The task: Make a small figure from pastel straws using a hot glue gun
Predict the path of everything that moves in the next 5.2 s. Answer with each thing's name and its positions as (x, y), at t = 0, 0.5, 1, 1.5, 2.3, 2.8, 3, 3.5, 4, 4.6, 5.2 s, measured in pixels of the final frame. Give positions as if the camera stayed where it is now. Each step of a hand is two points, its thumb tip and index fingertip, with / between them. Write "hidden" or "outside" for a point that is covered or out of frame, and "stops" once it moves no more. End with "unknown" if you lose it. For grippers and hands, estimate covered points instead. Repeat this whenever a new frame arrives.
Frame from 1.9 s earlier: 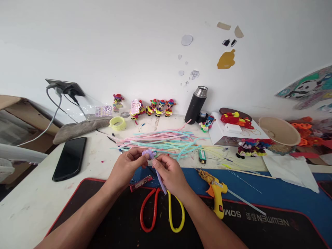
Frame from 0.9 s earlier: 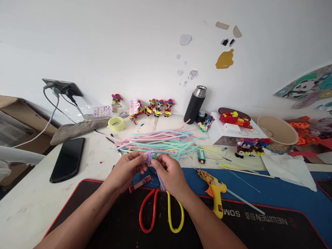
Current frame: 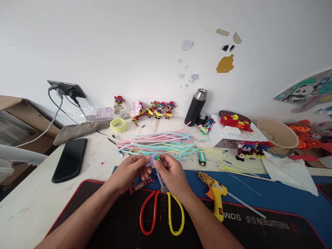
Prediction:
left hand: (154, 158)/(152, 167) (155, 157)/(156, 161) (154, 163)/(157, 156) (150, 160)/(151, 153) (151, 159)/(152, 156) (153, 157)/(152, 156) (155, 156)/(153, 157) (153, 156)/(152, 162) (152, 156)/(150, 162) (151, 156)/(147, 166) (153, 153)/(152, 168)
right hand: (154, 160)/(153, 162) (157, 157)/(158, 162) (155, 158)/(157, 164) (153, 160)/(154, 168) (154, 160)/(156, 169) (154, 160)/(154, 167) (153, 161)/(152, 167) (152, 161)/(152, 169) (152, 162)/(153, 169) (153, 160)/(156, 167) (154, 159)/(154, 161)

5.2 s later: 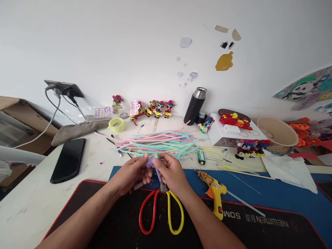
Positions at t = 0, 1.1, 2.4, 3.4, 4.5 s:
left hand: (152, 153)/(152, 168) (149, 160)/(149, 156) (152, 158)/(151, 156) (152, 157)/(151, 161) (152, 156)/(149, 165)
right hand: (153, 158)/(154, 161) (151, 161)/(152, 165) (153, 160)/(154, 168) stops

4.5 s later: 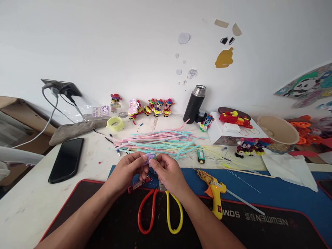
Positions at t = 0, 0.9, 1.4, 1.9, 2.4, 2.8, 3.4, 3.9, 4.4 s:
left hand: (150, 155)/(147, 165) (153, 157)/(149, 170) (150, 164)/(153, 155) (146, 161)/(152, 154) (150, 159)/(148, 153) (150, 158)/(146, 154) (151, 158)/(146, 156) (150, 158)/(145, 156) (151, 157)/(146, 159)

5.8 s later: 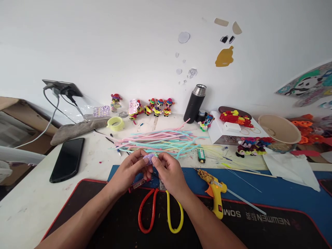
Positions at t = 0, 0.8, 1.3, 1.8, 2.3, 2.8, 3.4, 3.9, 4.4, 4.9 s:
left hand: (152, 157)/(150, 163) (155, 158)/(152, 161) (152, 163)/(153, 152) (152, 163)/(152, 158) (151, 158)/(150, 154) (152, 156)/(151, 157) (149, 153)/(149, 157) (146, 151)/(145, 155) stops
right hand: (152, 157)/(158, 166) (153, 157)/(156, 166) (151, 158)/(156, 167) (151, 158)/(155, 168) (149, 161)/(150, 169) (151, 158)/(152, 166) (152, 158)/(154, 166) (185, 177)/(188, 185) (214, 198)/(220, 207) (213, 193)/(222, 208)

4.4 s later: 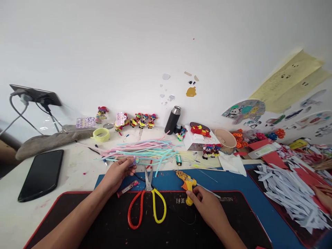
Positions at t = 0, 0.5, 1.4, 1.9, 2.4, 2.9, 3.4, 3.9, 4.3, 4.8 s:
yellow hot glue gun: (188, 185) (187, 184) (181, 172) (163, 170) (155, 169) stops
right hand: (188, 189)/(193, 197) (187, 186)/(193, 197) (181, 181)/(175, 187) (158, 170)/(152, 179) (148, 171)/(151, 186) (149, 170)/(153, 186) (149, 170)/(154, 185) stops

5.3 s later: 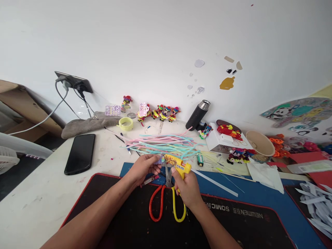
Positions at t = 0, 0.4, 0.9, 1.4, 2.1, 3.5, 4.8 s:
small purple pipe-cleaner figure: (161, 160) (161, 160) (161, 160) (160, 160) (161, 159) (160, 159) (165, 169)
yellow hot glue gun: (180, 167) (181, 167) (181, 168) (179, 168) (182, 170) (205, 185) (205, 185)
left hand: (163, 156)/(160, 163) (163, 156)/(160, 163) (164, 156)/(160, 163) (163, 156)/(161, 163) (163, 155)/(160, 159) (164, 156)/(160, 161) (169, 165)/(165, 171)
right hand: (172, 167)/(174, 181) (172, 167)/(175, 181) (172, 169)/(175, 181) (171, 169)/(175, 182) (174, 170)/(178, 185) (210, 186)/(209, 192) (166, 173)/(165, 165)

